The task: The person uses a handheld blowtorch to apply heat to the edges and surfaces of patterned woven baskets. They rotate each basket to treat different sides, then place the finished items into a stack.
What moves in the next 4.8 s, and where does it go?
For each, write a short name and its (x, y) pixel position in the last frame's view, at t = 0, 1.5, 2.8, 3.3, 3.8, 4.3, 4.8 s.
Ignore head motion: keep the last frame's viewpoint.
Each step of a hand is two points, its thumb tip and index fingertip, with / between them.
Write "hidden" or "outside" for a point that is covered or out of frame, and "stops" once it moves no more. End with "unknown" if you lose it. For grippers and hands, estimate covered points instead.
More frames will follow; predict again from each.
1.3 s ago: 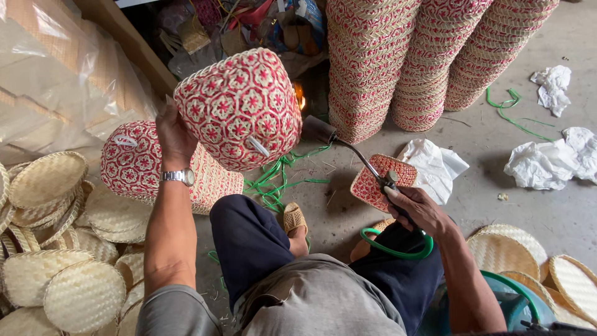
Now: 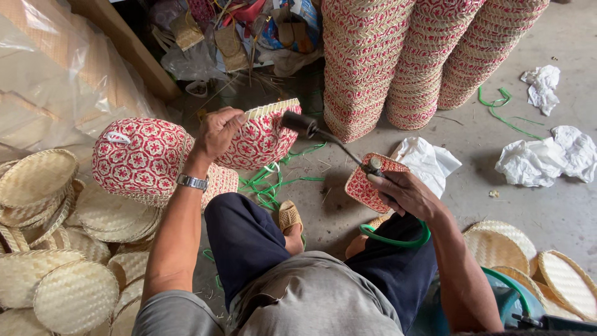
gas blowtorch with green hose: (353, 157) (359, 153) (346, 169) (371, 153) (358, 151) (354, 144) (323, 122)
red-patterned woven basket with loop: (258, 136) (248, 117) (244, 106) (247, 109) (263, 118) (246, 106) (278, 121)
left hand: (243, 116)/(246, 116) (192, 124)/(201, 116) (193, 121)/(202, 109) (185, 108)/(194, 101) (246, 124)/(251, 126) (277, 157)/(277, 155) (297, 179)/(298, 171)
right hand: (373, 177)/(380, 195) (381, 179)/(387, 200) (371, 194)/(382, 213) (398, 179)/(392, 192) (385, 175)/(387, 194) (374, 166)/(384, 187) (343, 147)/(355, 163)

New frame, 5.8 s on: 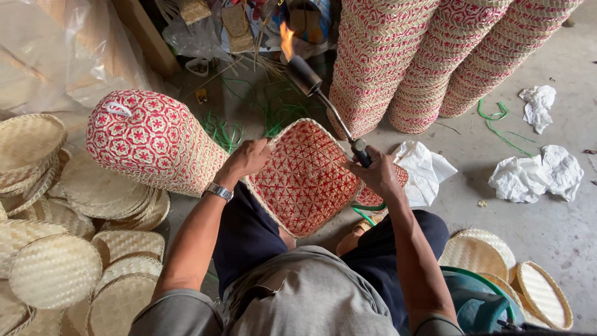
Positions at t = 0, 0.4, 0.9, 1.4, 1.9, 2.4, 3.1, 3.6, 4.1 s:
gas blowtorch with green hose: (342, 126) (307, 164) (306, 150) (303, 143) (339, 141) (319, 147) (315, 156) (326, 165) (335, 149)
red-patterned woven basket with loop: (300, 177) (289, 141) (286, 131) (284, 137) (281, 135) (280, 124) (271, 110) (249, 99) (258, 108)
left hand: (272, 148)/(262, 154) (256, 159)/(254, 167) (263, 162)/(263, 155) (264, 164)/(262, 157) (260, 167)/(258, 157) (263, 160)/(260, 149) (259, 154)/(247, 138) (245, 148)/(235, 138) (250, 151)/(240, 140)
right hand: (348, 162)/(358, 157) (332, 181)/(337, 181) (322, 175)/(328, 181) (318, 174)/(321, 174) (351, 165)/(359, 175) (331, 169)/(339, 178) (331, 182)/(338, 187) (344, 191)/(346, 194) (349, 177)/(358, 187)

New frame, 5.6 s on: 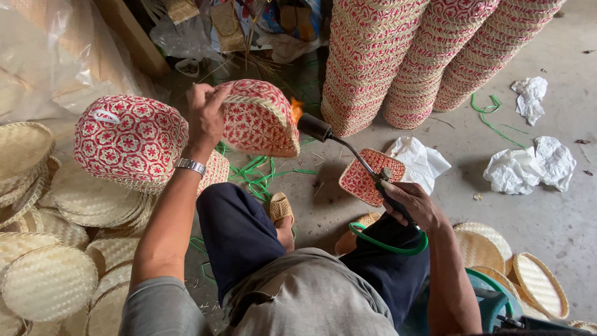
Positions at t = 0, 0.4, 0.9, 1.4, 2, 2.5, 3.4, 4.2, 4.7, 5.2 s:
gas blowtorch with green hose: (361, 160) (358, 159) (354, 153) (367, 150) (354, 162) (341, 150) (348, 140) (328, 146) (354, 151) (349, 118)
red-patterned woven basket with loop: (258, 119) (253, 113) (269, 127) (253, 131) (236, 103) (216, 95) (229, 105) (247, 111) (235, 109) (215, 102)
left hand: (218, 98)/(229, 87) (249, 104)/(255, 85) (246, 123)/(251, 112) (206, 124)/(212, 121) (196, 129)/(203, 119) (187, 129)/(191, 119) (180, 113)/(184, 101) (218, 121)/(226, 120) (193, 131)/(197, 125) (184, 125)/(185, 117)
right hand: (385, 182)/(383, 201) (381, 183)/(384, 206) (380, 173)/(379, 191) (390, 171)/(389, 191) (379, 181)/(383, 203) (363, 183)/(367, 202) (376, 166)/(379, 188) (358, 165)/(365, 183) (379, 170)/(381, 189) (367, 149)/(363, 169)

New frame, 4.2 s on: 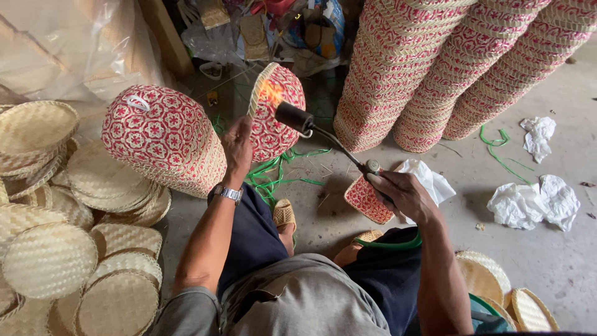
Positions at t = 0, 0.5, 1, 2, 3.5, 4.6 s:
gas blowtorch with green hose: (349, 155) (371, 163) (372, 131) (377, 153) (468, 185) (497, 205)
red-patterned woven basket with loop: (275, 112) (263, 110) (247, 100) (147, 109) (148, 123) (148, 123)
left hand: (246, 118)/(253, 119) (221, 124)/(226, 120) (213, 118)/(215, 111) (102, 123)/(73, 134) (241, 150)/(227, 133) (360, 199)/(347, 202)
right hand: (376, 177)/(379, 195) (394, 185)/(394, 204) (386, 163)/(380, 181) (393, 186)/(386, 206) (446, 221)/(435, 220) (472, 220)/(462, 218)

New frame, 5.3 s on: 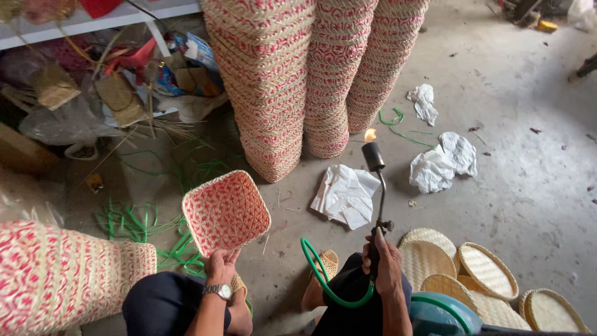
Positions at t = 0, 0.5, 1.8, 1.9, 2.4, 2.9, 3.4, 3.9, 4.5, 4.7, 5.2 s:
gas blowtorch with green hose: (382, 199) (291, 261) (291, 230) (297, 232) (292, 236) (279, 235) (264, 239) (333, 201) (333, 197) (331, 201) (267, 264)
red-patterned square woven basket: (227, 213) (178, 183) (213, 202) (212, 202) (212, 200) (231, 205) (246, 207) (257, 222) (286, 275) (286, 274) (261, 235)
left hand: (227, 248)/(225, 240) (173, 236)/(165, 223) (175, 240)/(163, 220) (174, 238)/(164, 220) (171, 232)/(166, 230) (190, 234)/(186, 221) (215, 253)/(211, 235) (246, 279)/(239, 260) (236, 288)/(237, 255) (242, 287)/(246, 266) (233, 278)/(228, 253)
right hand: (379, 237)/(367, 239) (310, 297)/(323, 312) (309, 262)/(323, 286) (311, 264)/(326, 288) (312, 272)/(323, 296) (298, 277)/(311, 294) (295, 278)/(305, 285) (309, 249)/(324, 252) (336, 250)/(347, 245) (337, 250)/(347, 245) (294, 298)/(304, 294)

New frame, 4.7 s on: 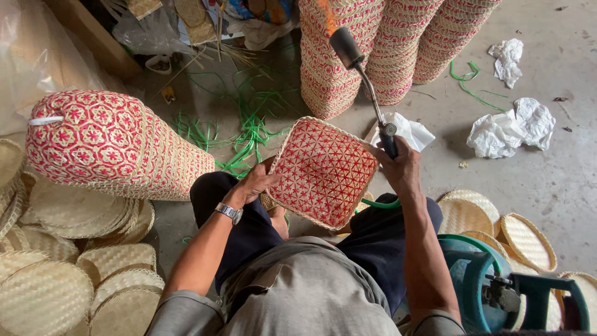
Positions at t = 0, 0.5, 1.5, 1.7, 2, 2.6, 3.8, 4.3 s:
gas blowtorch with green hose: (375, 104) (310, 154) (323, 141) (329, 138) (332, 134) (335, 143) (318, 151) (324, 136)
red-patterned square woven basket: (322, 173) (302, 141) (282, 143) (281, 138) (277, 131) (254, 113) (288, 121) (298, 129)
left hand: (284, 178)/(286, 166) (276, 171)/(271, 154) (265, 176)/(261, 162) (265, 175)/(261, 159) (264, 171)/(257, 152) (252, 160)/(243, 139) (268, 161)/(260, 143) (269, 159)/(269, 150)
right hand: (374, 148)/(383, 146) (332, 182)/(339, 183) (338, 170)/(349, 176) (343, 170)/(353, 175) (345, 166)/(356, 173) (353, 169)/(365, 175) (330, 173)/(341, 182) (340, 168)/(350, 175)

